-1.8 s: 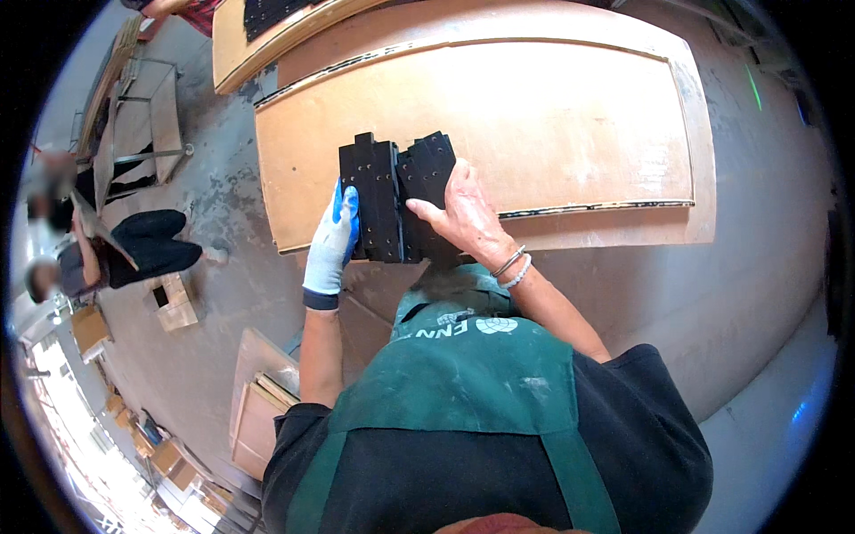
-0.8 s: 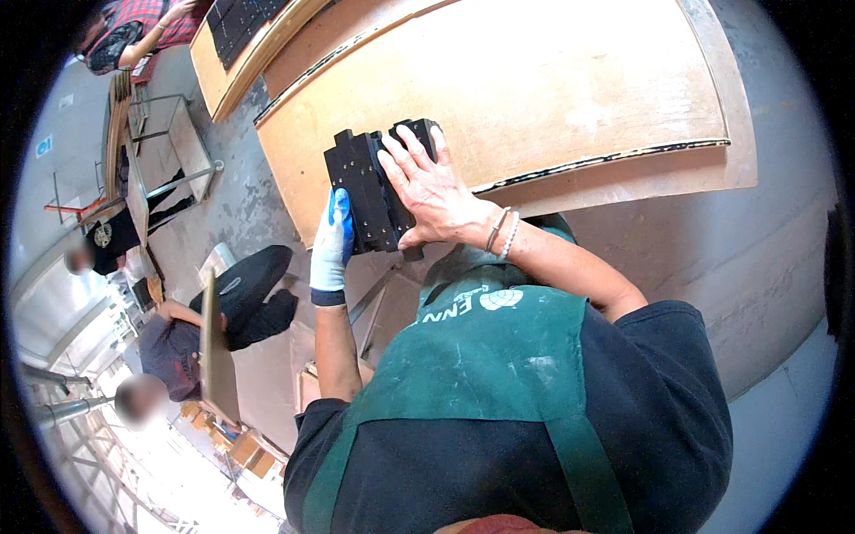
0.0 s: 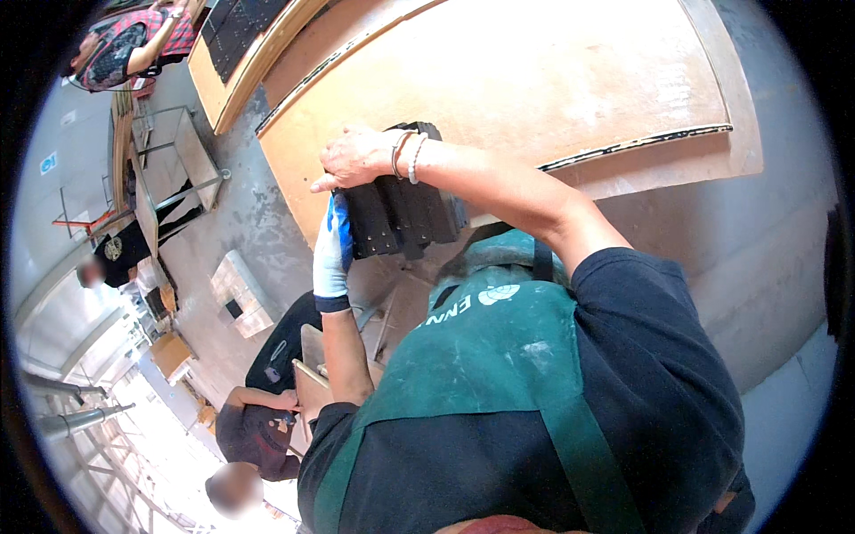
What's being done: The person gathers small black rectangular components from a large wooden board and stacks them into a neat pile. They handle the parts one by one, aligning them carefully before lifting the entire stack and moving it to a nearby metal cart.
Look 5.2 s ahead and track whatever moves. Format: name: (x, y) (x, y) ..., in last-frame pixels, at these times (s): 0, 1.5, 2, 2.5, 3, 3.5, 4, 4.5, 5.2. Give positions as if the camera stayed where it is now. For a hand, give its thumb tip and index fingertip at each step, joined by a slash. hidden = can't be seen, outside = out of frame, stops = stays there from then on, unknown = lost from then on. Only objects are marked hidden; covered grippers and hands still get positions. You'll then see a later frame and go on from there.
stack of black slats: (398, 203) (375, 195) (385, 194) (376, 197) (381, 197) (378, 198) (385, 198) (401, 196) (409, 195)
left hand: (342, 200)/(349, 188) (321, 204)/(337, 196) (334, 199)/(351, 190) (320, 205)/(334, 195) (325, 204)/(341, 194) (323, 208)/(334, 199) (331, 208)/(349, 201) (354, 197)/(369, 193) (369, 202)/(368, 193)
right hand: (315, 193)/(341, 170) (483, 262)/(460, 221) (485, 260)/(458, 223) (482, 259)/(452, 229) (477, 259)/(449, 236) (476, 260)/(448, 236) (479, 256)/(449, 236) (503, 242)/(465, 221) outside

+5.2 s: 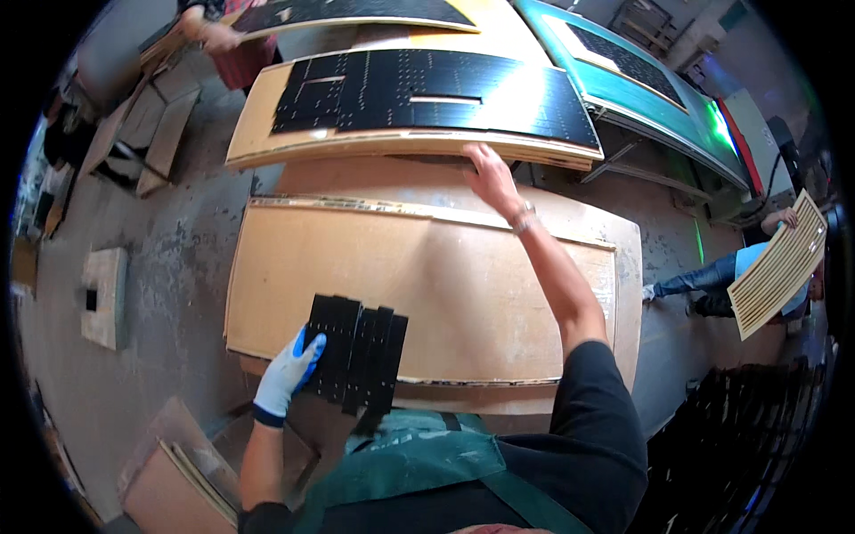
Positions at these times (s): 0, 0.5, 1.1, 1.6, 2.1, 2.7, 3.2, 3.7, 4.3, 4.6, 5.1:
small bunch of black slats: hidden (453, 101) (437, 100) (444, 110) (434, 112) (458, 161) (400, 338) (396, 361) (393, 366) hidden hidden
left hand: (322, 343)/(318, 332) (314, 347)/(307, 337) (324, 355)/(317, 334) (324, 353)/(315, 335) (323, 355)/(312, 341) (326, 350)/(315, 334) (327, 342)/(317, 325) (329, 350)/(333, 325) (329, 348)/(317, 316) (327, 350)/(319, 318) (284, 393)/(292, 376)
right hand: (465, 174)/(460, 153) (449, 139)/(446, 107) (451, 125)/(454, 109) (460, 123)/(459, 107) (453, 126)/(452, 111) (459, 186)/(470, 172) (392, 371)/(412, 345) (398, 369)/(415, 366) (410, 367)/(426, 348) (401, 370)/(416, 363) (402, 234)/(376, 244)

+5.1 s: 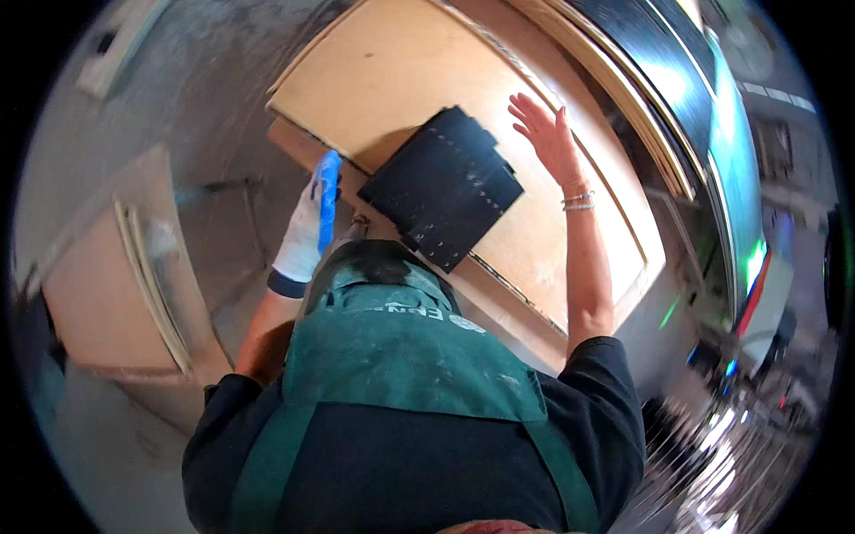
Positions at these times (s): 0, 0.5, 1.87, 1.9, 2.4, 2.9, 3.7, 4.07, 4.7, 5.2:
stack of black slats: (442, 187) (431, 187) (417, 189) (417, 189) (438, 186) (445, 186) (427, 197) (421, 215) (410, 225) (419, 227)
left hand: (326, 176)/(335, 162) (342, 183)/(380, 169) (321, 229)/(346, 227) (307, 226)/(330, 223) (393, 127)/(390, 145) (418, 141)/(427, 143) (397, 142)/(409, 159) (390, 169)/(395, 170) (355, 191)/(364, 187) (371, 181)/(378, 183)
right hand: (563, 111)/(520, 97) (452, 82)/(420, 109) (528, 136)/(492, 130) (533, 147)/(500, 140) (487, 235)/(462, 215) (483, 221)/(461, 203) (473, 231)/(461, 212) (473, 248)/(462, 224) (463, 257)/(454, 228) (457, 258)/(444, 238)

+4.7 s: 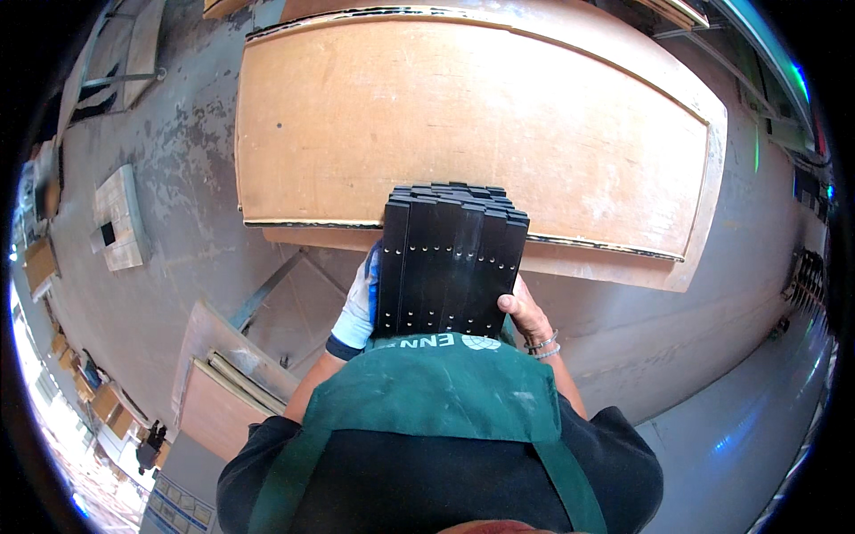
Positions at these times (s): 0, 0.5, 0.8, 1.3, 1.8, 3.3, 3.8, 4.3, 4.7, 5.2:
stack of black slats: (449, 264) (457, 262) (459, 258) (458, 250) (454, 249) (456, 241) (453, 243) (472, 228) (454, 230) (454, 230)
left hand: (382, 266)/(391, 247) (386, 258)/(399, 240) (393, 265)/(392, 240) (385, 261)/(382, 235) (378, 232)/(382, 209) (402, 256)/(387, 211) (407, 259)/(391, 213) (422, 261)/(389, 209) (395, 313)/(362, 290) (422, 349)/(416, 338)
right hand: (499, 303)/(492, 245) (496, 300)/(487, 259) (501, 291)/(491, 254) (501, 277)/(492, 240) (497, 275)/(494, 234) (507, 258)/(503, 226) (517, 242)/(507, 224) (560, 230)/(539, 216) (579, 201)/(541, 200) (618, 165)/(584, 156)

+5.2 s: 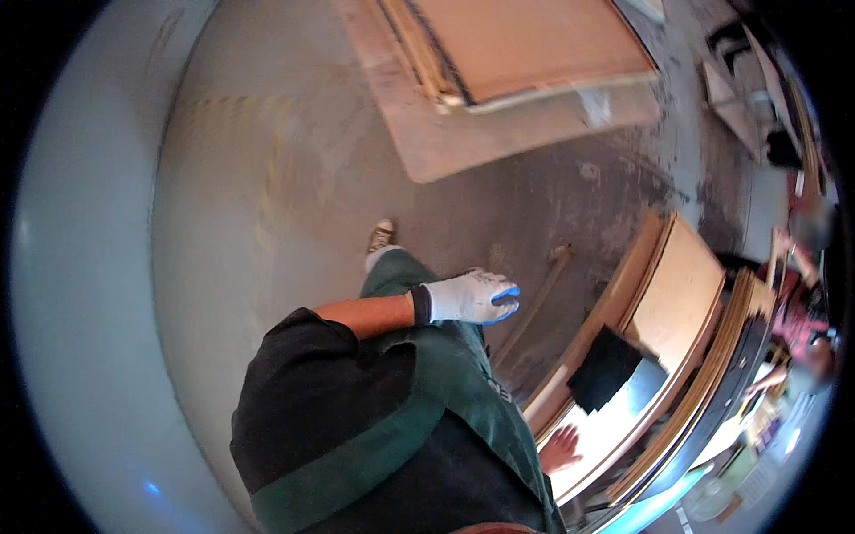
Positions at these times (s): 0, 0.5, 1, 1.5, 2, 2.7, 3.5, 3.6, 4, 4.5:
single black slat: (389, 42) (389, 42) (389, 42) (389, 42) (389, 42) (403, 53) (313, 159) (332, 200) (454, 407) (610, 451)
left hand: (512, 306)/(511, 293) (341, 216)/(351, 208) (292, 161)/(293, 159) (342, 77)/(342, 74) (338, 52)/(345, 51) (337, 89)/(339, 86) (293, 136)/(301, 135) (308, 158)/(321, 155) (406, 262)/(425, 263) (639, 300)/(635, 305)
right hand: (586, 457)/(580, 433) (464, 323)/(471, 332) (373, 109)/(376, 118) (412, 55)/(420, 58) (413, 58)/(414, 54) (397, 81)/(402, 88) (294, 194)/(314, 196) (303, 223)/(323, 228) (415, 368)/(418, 367) (583, 420)/(566, 422)

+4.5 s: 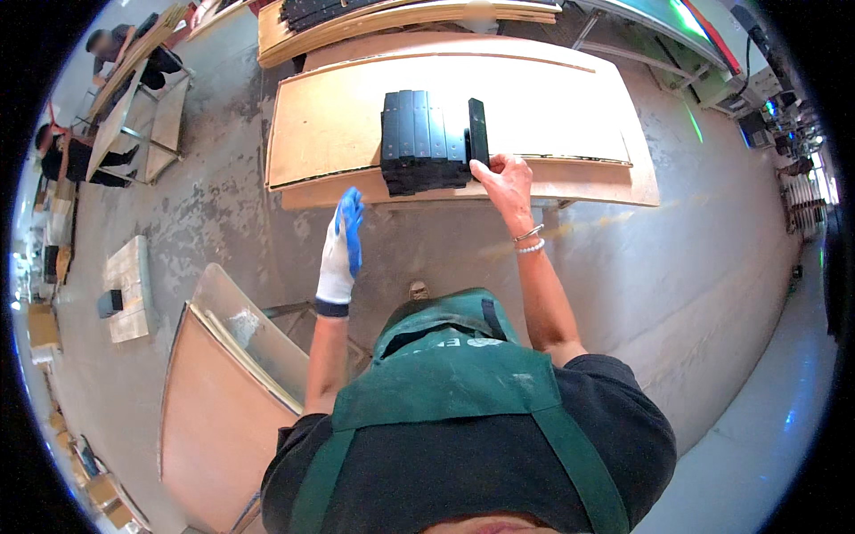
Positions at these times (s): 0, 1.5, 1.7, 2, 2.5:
stack of black slats: (422, 142) (430, 168) (435, 167) (436, 177) (437, 188)
left hand: (342, 212)/(353, 193) (372, 168)/(388, 169) (382, 162)/(389, 163) (379, 176)/(391, 176) (374, 172)/(390, 181)
right hand: (475, 164)/(490, 171) (477, 141)/(453, 153) (484, 139)/(454, 156) (487, 150)/(459, 164) (479, 163)/(460, 181)

